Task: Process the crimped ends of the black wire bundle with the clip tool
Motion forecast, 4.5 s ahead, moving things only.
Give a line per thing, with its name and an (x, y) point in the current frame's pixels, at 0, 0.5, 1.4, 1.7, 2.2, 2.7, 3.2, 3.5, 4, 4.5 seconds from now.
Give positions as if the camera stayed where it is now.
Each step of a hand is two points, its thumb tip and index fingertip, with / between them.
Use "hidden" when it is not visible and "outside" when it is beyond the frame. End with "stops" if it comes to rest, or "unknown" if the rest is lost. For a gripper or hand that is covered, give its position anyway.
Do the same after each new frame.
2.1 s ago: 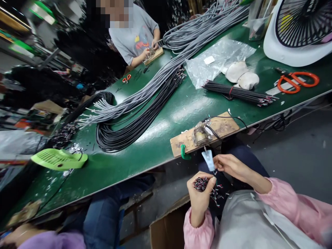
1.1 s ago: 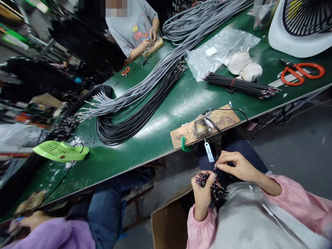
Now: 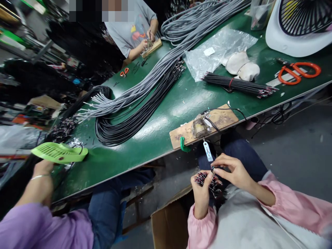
black wire bundle with red and white tips: (205, 181) (206, 181) (200, 174) (201, 174) (208, 177) (207, 182) (208, 182) (206, 181) stops
left hand: (211, 173)/(212, 175) (212, 174)/(212, 176) (210, 166)/(211, 167) (210, 166)/(211, 168) (219, 173)/(215, 173) (213, 175)/(209, 176) (214, 174)/(212, 176) (212, 175)/(209, 176) (213, 174)/(210, 176) (212, 173)/(211, 174)
right hand: (214, 170)/(211, 166) (213, 169)/(215, 171) (205, 143)/(203, 154) (215, 139)/(209, 154) (212, 169)/(213, 171) (215, 167)/(214, 170) (215, 169)/(215, 173) (215, 170)/(213, 172) (216, 170)/(215, 174) (213, 170)/(216, 172)

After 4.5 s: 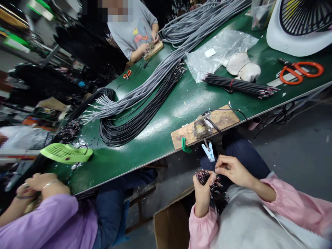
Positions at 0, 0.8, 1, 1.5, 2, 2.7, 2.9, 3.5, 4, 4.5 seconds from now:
black wire bundle with red and white tips: (207, 180) (203, 174) (202, 174) (205, 180) (201, 181) (202, 174) (203, 177) (208, 180) (205, 182) (201, 174)
left hand: (213, 174)/(212, 175) (213, 166)/(213, 167) (213, 166)/(213, 169) (214, 174)/(214, 175) (211, 173)/(212, 174) (211, 167)/(212, 169) (213, 170)/(213, 174) (216, 175)/(209, 176) (214, 175)/(214, 177) (211, 165)/(212, 167)
right hand: (214, 171)/(218, 173) (208, 147)/(205, 157) (211, 145)/(208, 156) (217, 168)/(215, 170) (206, 148)/(209, 155) (215, 141)/(210, 153) (217, 155)/(216, 158) (215, 168)/(216, 170) (213, 160)/(214, 165) (207, 146)/(205, 156)

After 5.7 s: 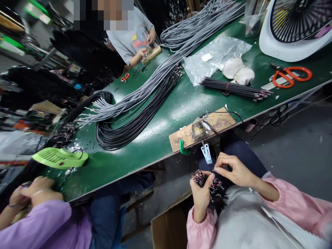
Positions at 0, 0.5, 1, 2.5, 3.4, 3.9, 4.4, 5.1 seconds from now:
black wire bundle with red and white tips: (205, 182) (207, 182) (208, 183) (202, 179) (205, 182) (200, 182) (200, 177) (210, 178)
left hand: (212, 174)/(210, 176) (214, 175)/(214, 178) (216, 174)/(215, 177) (212, 171)/(213, 175) (213, 174)/(212, 176) (209, 172)/(211, 175) (209, 168)/(211, 171) (218, 173)/(214, 176)
right hand: (215, 169)/(217, 173) (217, 169)/(217, 173) (215, 170)/(214, 171) (213, 156)/(211, 160) (215, 168)/(214, 171) (206, 148)/(204, 157) (206, 146)/(202, 156) (211, 168)/(212, 169)

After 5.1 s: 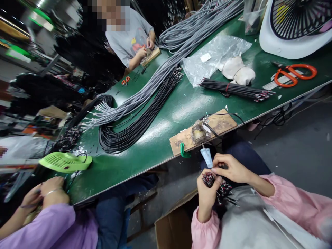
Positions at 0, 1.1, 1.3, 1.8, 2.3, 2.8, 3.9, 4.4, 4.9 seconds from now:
black wire bundle with red and white tips: (212, 182) (211, 186) (211, 186) (211, 188) (202, 184) (202, 180) (209, 187) stops
left hand: (220, 177)/(216, 179) (219, 180)/(214, 180) (218, 179)/(216, 181) (220, 181)/(218, 184) (212, 175)/(211, 176) (212, 171)/(212, 173) (215, 177)/(215, 182) (219, 179)/(219, 181) (215, 177)/(217, 179)
right hand: (212, 171)/(214, 173) (216, 174)/(216, 178) (216, 173)/(218, 177) (218, 176)/(219, 181) (206, 149)/(204, 160) (212, 148)/(207, 159) (219, 173)/(220, 177) (217, 175)/(219, 178) (216, 171)/(216, 174)

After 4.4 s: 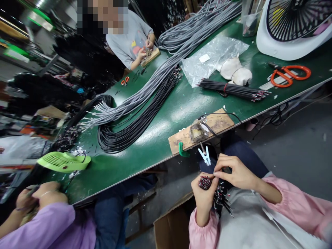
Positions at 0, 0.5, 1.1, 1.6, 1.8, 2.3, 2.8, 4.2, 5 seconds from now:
black wire bundle with red and white tips: (209, 186) (206, 186) (206, 186) (207, 185) (205, 185) (203, 188) (200, 181) (208, 186) (207, 190)
left hand: (216, 177)/(216, 179) (213, 175)/(214, 177) (212, 175)/(213, 176) (211, 174)/(213, 176) (210, 173)/(212, 176) (213, 178)/(213, 180) (208, 170)/(207, 171) (217, 178)/(213, 182) (216, 182)/(216, 185)
right hand: (214, 173)/(216, 176) (214, 169)/(214, 172) (216, 170)/(214, 169) (217, 170)/(213, 168) (217, 171)/(213, 166) (210, 156)/(208, 164) (204, 149)/(200, 157) (214, 169)/(217, 173) (214, 175)/(216, 179)

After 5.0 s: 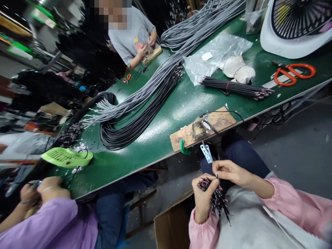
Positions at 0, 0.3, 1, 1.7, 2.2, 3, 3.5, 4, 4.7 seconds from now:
black wire bundle with red and white tips: (208, 187) (203, 184) (201, 175) (208, 180) (205, 183) (203, 179) (206, 179) (210, 185) (205, 184)
left hand: (217, 179)/(217, 183) (213, 175)/(213, 176) (211, 167)/(211, 170) (215, 171)/(216, 174) (215, 173)/(214, 174) (212, 168)/(211, 170) (209, 171)/(208, 172) (218, 177)/(217, 181) (214, 175)/(215, 179)
right hand: (215, 173)/(217, 176) (205, 149)/(209, 158) (212, 144)/(207, 157) (212, 165)/(218, 170) (209, 152)/(212, 159) (213, 144)/(209, 155) (215, 173)/(215, 174) (214, 170)/(215, 173) (214, 172)/(217, 175)

